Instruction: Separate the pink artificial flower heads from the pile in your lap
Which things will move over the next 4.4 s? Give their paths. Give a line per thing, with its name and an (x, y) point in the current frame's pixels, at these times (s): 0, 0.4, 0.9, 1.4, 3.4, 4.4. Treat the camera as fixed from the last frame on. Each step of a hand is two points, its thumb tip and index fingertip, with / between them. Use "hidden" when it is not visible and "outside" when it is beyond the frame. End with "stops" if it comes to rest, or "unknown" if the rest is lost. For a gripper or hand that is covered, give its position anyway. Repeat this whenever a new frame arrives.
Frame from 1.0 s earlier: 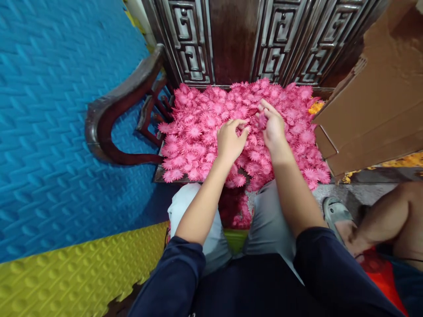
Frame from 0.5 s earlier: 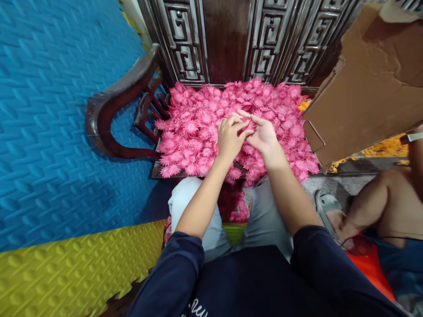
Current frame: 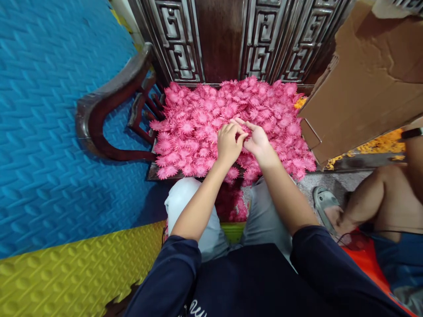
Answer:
left hand: (245, 133)/(244, 136) (225, 121)/(220, 114) (247, 133)/(247, 134) (247, 128)/(247, 131) (247, 137)/(246, 139) (246, 137)/(246, 139)
right hand: (244, 123)/(236, 117) (253, 122)/(248, 119) (248, 120)/(243, 118) (249, 123)/(248, 121) (247, 123)/(247, 122) unknown

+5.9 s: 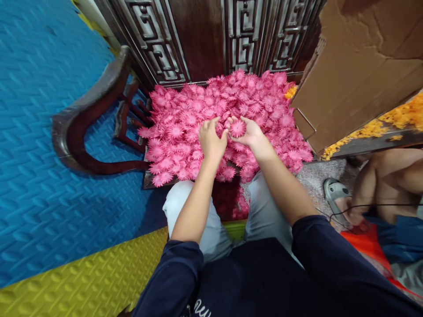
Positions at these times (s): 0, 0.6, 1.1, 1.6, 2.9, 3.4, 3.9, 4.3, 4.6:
stack of pink flower heads: (237, 129) (238, 128) (246, 124) (238, 128) (236, 130) (240, 125) (231, 131) stops
pink flower head: hidden hidden hidden hidden hidden (222, 124) (220, 120) (219, 114) (220, 110)
left hand: (225, 130)/(222, 120) (237, 132)/(236, 134) (217, 119)/(216, 122) (237, 132)/(236, 129) (232, 127)/(232, 132) (215, 120)/(221, 124) (206, 113)/(217, 119) (221, 115)/(221, 121) (221, 110)/(223, 123)
right hand: (239, 117)/(235, 116) (235, 115)/(233, 119) (250, 113)/(244, 112) (236, 115)/(232, 117) (234, 110)/(225, 117) (245, 108)/(237, 115) (221, 115)/(226, 124) stops

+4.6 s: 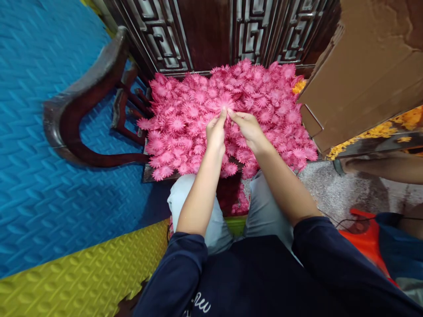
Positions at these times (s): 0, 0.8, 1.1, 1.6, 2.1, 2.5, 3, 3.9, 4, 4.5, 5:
stack of pink flower heads: (233, 126) (243, 122) (243, 121) (243, 124) (244, 115) (241, 115) (251, 113) (240, 121) (241, 121) (237, 118) (236, 120)
pink flower head: (225, 103) (200, 118) hidden hidden hidden hidden hidden hidden hidden hidden hidden
left hand: (226, 103)/(228, 118) (205, 109)/(200, 108) (243, 121)/(239, 119) (244, 122)/(240, 125) (245, 124)/(243, 119) (242, 119)/(238, 122) (221, 104)/(218, 110) (239, 119)/(239, 119) (239, 118)/(238, 120) (239, 122)/(238, 120) (232, 121)/(232, 121)
right hand: (226, 109)/(230, 122) (248, 99)/(237, 112) (244, 102)/(233, 110) (240, 112)/(240, 114) (246, 95)/(236, 107) (247, 92)/(233, 105) (252, 102)/(245, 101) (237, 107)/(235, 108) (237, 109)/(235, 109) (240, 100)/(238, 105) (236, 104)/(230, 110)

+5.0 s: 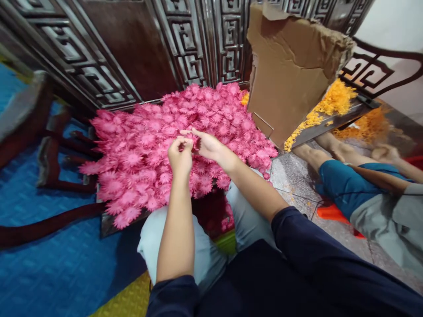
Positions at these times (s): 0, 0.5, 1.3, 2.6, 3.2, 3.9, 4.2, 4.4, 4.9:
stack of pink flower heads: (194, 141) (191, 143) (193, 150) (212, 134) (191, 144) (191, 143) (191, 142) (191, 138) (196, 142)
left hand: (190, 142)/(190, 143) (185, 138)/(186, 137) (189, 142)/(189, 145) (195, 142)/(195, 145) (190, 139)/(188, 143) (193, 143)/(185, 141) (192, 144)/(182, 135) (179, 137)/(170, 136) (194, 141)/(191, 139)
right hand: (189, 127)/(184, 133) (185, 135)/(187, 137) (192, 143)/(195, 144) (212, 130)/(215, 133) (190, 140)/(192, 143) (189, 147)/(192, 145) (189, 148)/(193, 144) (196, 142)/(198, 140) (198, 144)/(198, 139)

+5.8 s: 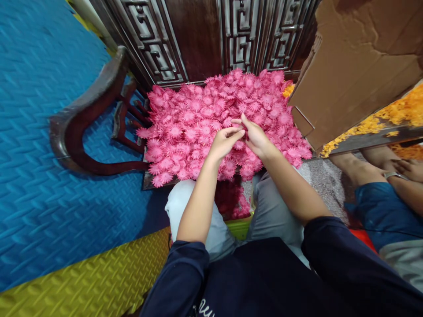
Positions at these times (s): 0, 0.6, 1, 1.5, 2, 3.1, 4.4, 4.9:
stack of pink flower heads: (241, 131) (236, 126) (233, 126) (238, 123) (237, 125) (226, 127) (228, 128) (231, 127)
pink flower head: hidden hidden hidden (228, 119) (213, 115) hidden hidden hidden
left hand: (243, 133)/(245, 131) (231, 127)/(232, 127) (229, 123)/(228, 126) (226, 117)/(222, 123) (208, 121)/(201, 120) (227, 122)/(221, 125) (227, 126)/(227, 127) (219, 123)/(223, 126)
right hand: (241, 108)/(229, 121) (236, 118)/(239, 122) (233, 118)/(231, 125) (243, 119)/(243, 121) (244, 123)/(244, 124) (224, 123)/(227, 128) (230, 127)/(230, 129) (229, 125)/(231, 128)

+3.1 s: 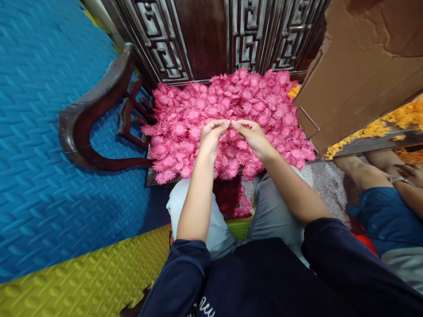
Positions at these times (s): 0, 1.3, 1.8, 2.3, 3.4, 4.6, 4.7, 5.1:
stack of pink flower heads: (231, 126) (233, 127) (235, 126) (241, 116) (242, 129) (235, 123) (239, 125) (237, 127)
pink flower head: hidden hidden (227, 121) (187, 113) hidden hidden hidden hidden
left hand: (232, 121)/(226, 124) (232, 125)/(232, 126) (224, 122)/(227, 125) (185, 114)/(188, 114) (240, 130)/(240, 131) (232, 121)/(231, 118) (236, 124)/(237, 122) (236, 128)/(238, 124)
right hand: (229, 122)/(232, 128) (235, 127)/(235, 128) (234, 124)/(235, 128) (241, 119)/(247, 124) (241, 114)/(236, 121) (230, 123)/(237, 130) (230, 123)/(237, 130) (235, 118)/(237, 126)

